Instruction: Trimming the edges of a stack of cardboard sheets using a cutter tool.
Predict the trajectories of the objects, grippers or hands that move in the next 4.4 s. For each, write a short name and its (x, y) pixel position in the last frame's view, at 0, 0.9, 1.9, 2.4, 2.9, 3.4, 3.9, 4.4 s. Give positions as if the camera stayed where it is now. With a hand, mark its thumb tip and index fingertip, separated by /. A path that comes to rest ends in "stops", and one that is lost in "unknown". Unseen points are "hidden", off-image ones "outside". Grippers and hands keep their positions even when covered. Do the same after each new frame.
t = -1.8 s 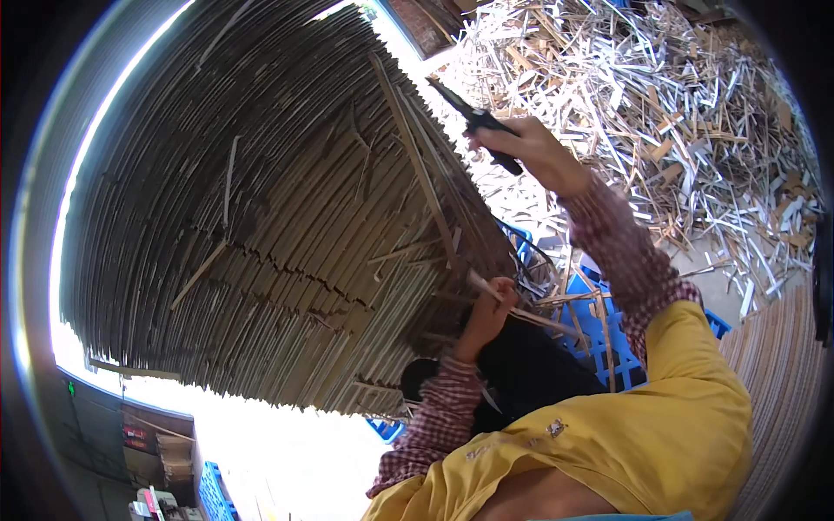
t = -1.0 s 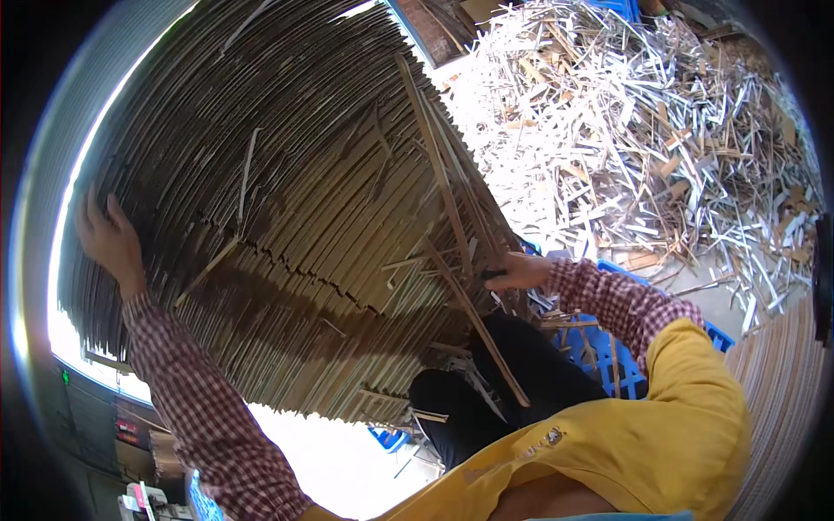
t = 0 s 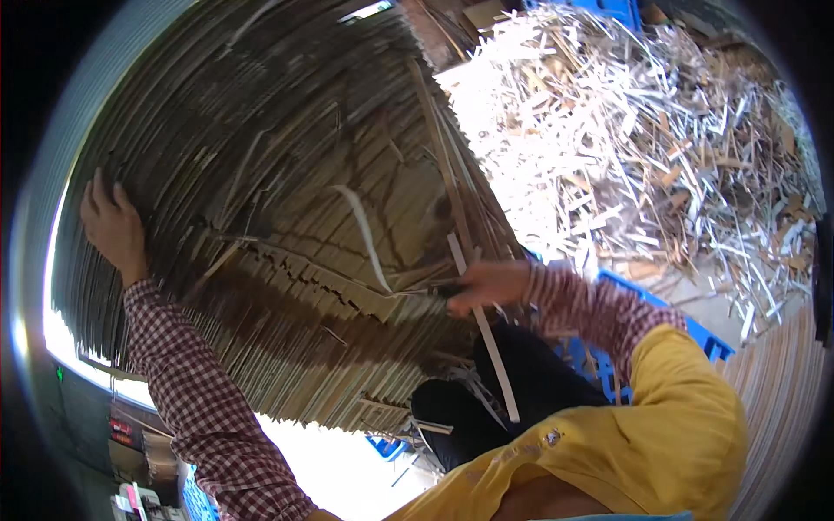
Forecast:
black-handled pliers: (446, 290) (443, 283) (475, 175) (406, 103) (390, 105) (416, 185) (408, 129) (436, 201)
right hand: (450, 284)/(458, 289) (435, 285)/(443, 281) (471, 186)/(481, 201) (379, 94)/(402, 115) (377, 119)/(395, 136) (428, 199)/(435, 207) (385, 115)/(400, 137) (439, 218)/(439, 225)

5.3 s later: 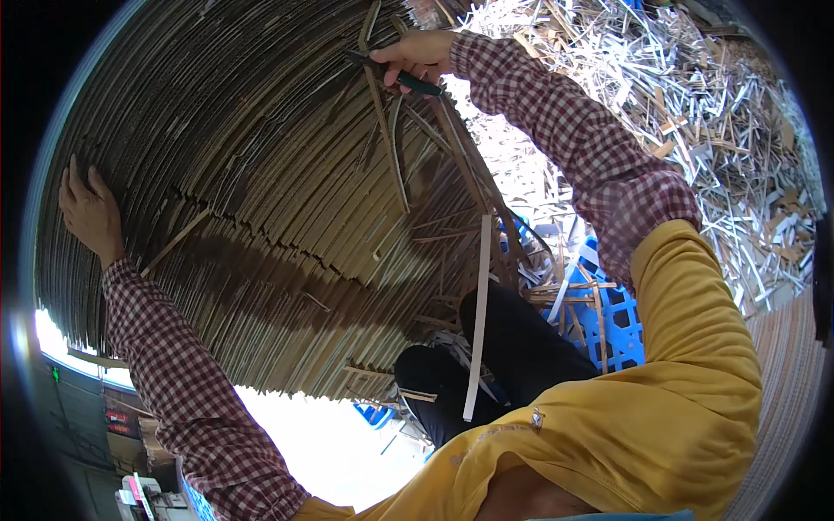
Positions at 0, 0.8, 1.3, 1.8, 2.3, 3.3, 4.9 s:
black-handled pliers: (394, 74) (367, 79) (560, 204) (401, 86) (515, 264) (375, 143) (381, 211)
right hand: (367, 59)/(391, 84) (360, 91)/(382, 110) (553, 215)/(560, 217) (374, 71)/(395, 96) (512, 266)/(501, 252) (362, 148)/(384, 163) (396, 211)/(399, 191)

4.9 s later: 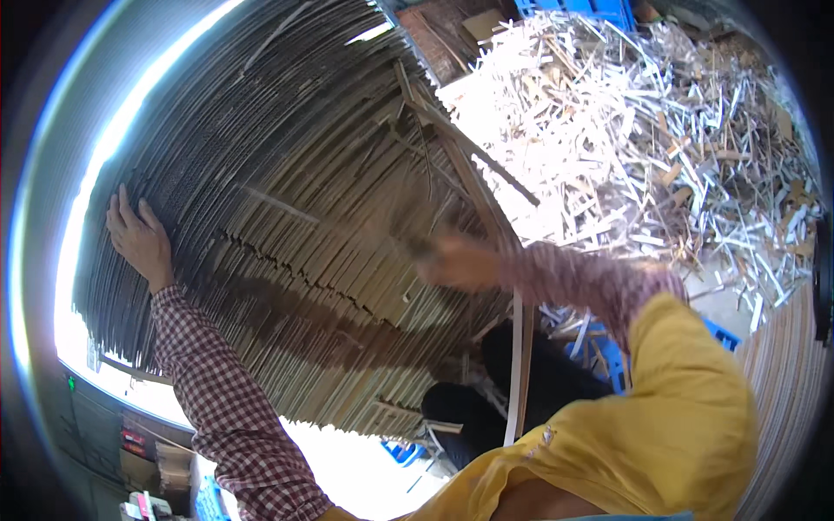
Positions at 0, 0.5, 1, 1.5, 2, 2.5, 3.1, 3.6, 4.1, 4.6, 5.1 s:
black-handled pliers: (417, 247) (405, 81) (405, 153) (504, 380) (396, 105) (387, 93) (497, 272) (337, 137) (416, 105) (420, 74) (402, 134)
long white cardboard strip: hidden hidden (323, 143) (357, 356) (445, 408) stops
right hand: (430, 248)/(433, 230) (378, 71)/(400, 94) (405, 170)/(420, 183) (500, 391)/(503, 385) (373, 108)/(393, 124) (361, 86)/(384, 103) (500, 271)/(503, 264) (343, 176)/(363, 186) (406, 104)/(425, 124) (394, 61)/(415, 82) (411, 177)/(427, 194)

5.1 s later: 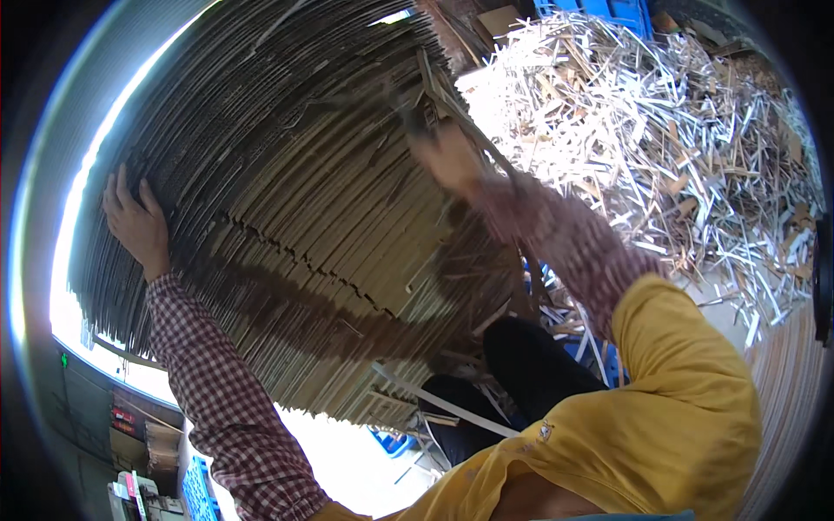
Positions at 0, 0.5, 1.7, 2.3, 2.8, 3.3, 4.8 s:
black-handled pliers: (414, 124) (426, 86) (424, 64) (411, 65) (455, 244) (397, 76) (254, 192)
right hand: (421, 168)/(435, 187) (412, 78)/(428, 104) (400, 54)/(420, 81) (384, 49)/(407, 76) (449, 233)/(457, 239) (375, 59)/(392, 89) (230, 198)/(256, 210)

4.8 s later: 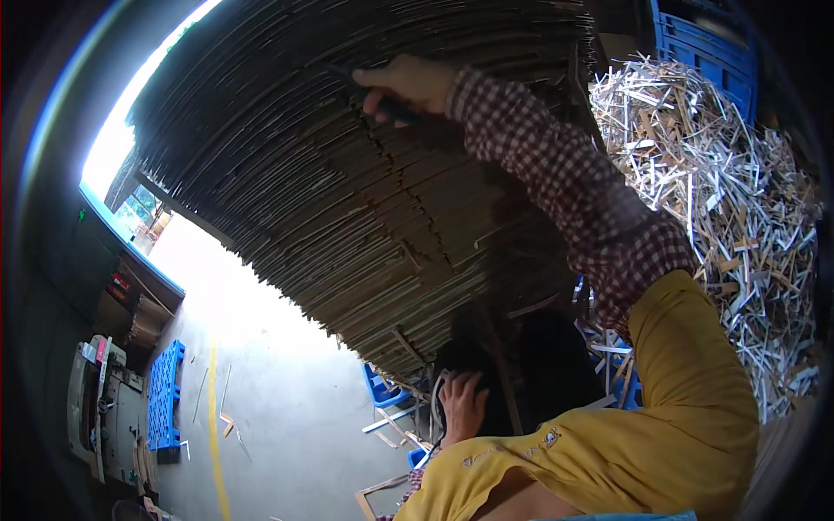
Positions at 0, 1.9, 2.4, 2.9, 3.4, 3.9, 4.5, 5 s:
black-handled pliers: (375, 96) (388, 109) (366, 118) (444, 336) (371, 106) (429, 298) (374, 224) (376, 112)
right hand: (352, 91)/(367, 115) (375, 96)/(392, 121) (355, 98)/(364, 122) (442, 336)/(446, 339) (349, 85)/(361, 104) (426, 313)/(414, 303) (376, 246)/(379, 240) (362, 97)/(372, 117)

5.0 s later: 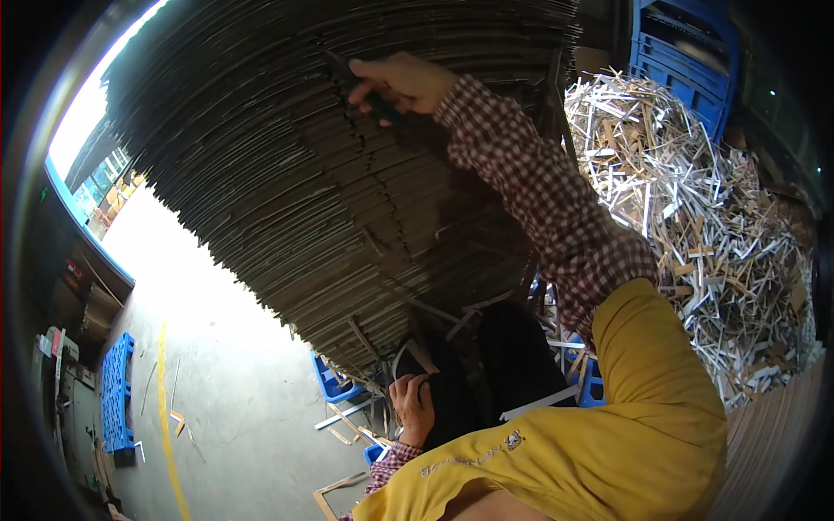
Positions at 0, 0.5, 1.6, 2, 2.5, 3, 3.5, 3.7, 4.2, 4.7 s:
black-handled pliers: (360, 89) (393, 350) (375, 98) (363, 101) (349, 106) (443, 313) (461, 160) (483, 126) (473, 75) (439, 277)
right hand: (350, 72)/(354, 94) (401, 363)/(388, 357) (365, 92)/(373, 113) (348, 72)/(349, 95) (336, 124)/(348, 147) (453, 309)/(457, 312) (476, 134)/(473, 167) (504, 99)/(488, 132) (474, 58)/(469, 82) (442, 287)/(444, 289)

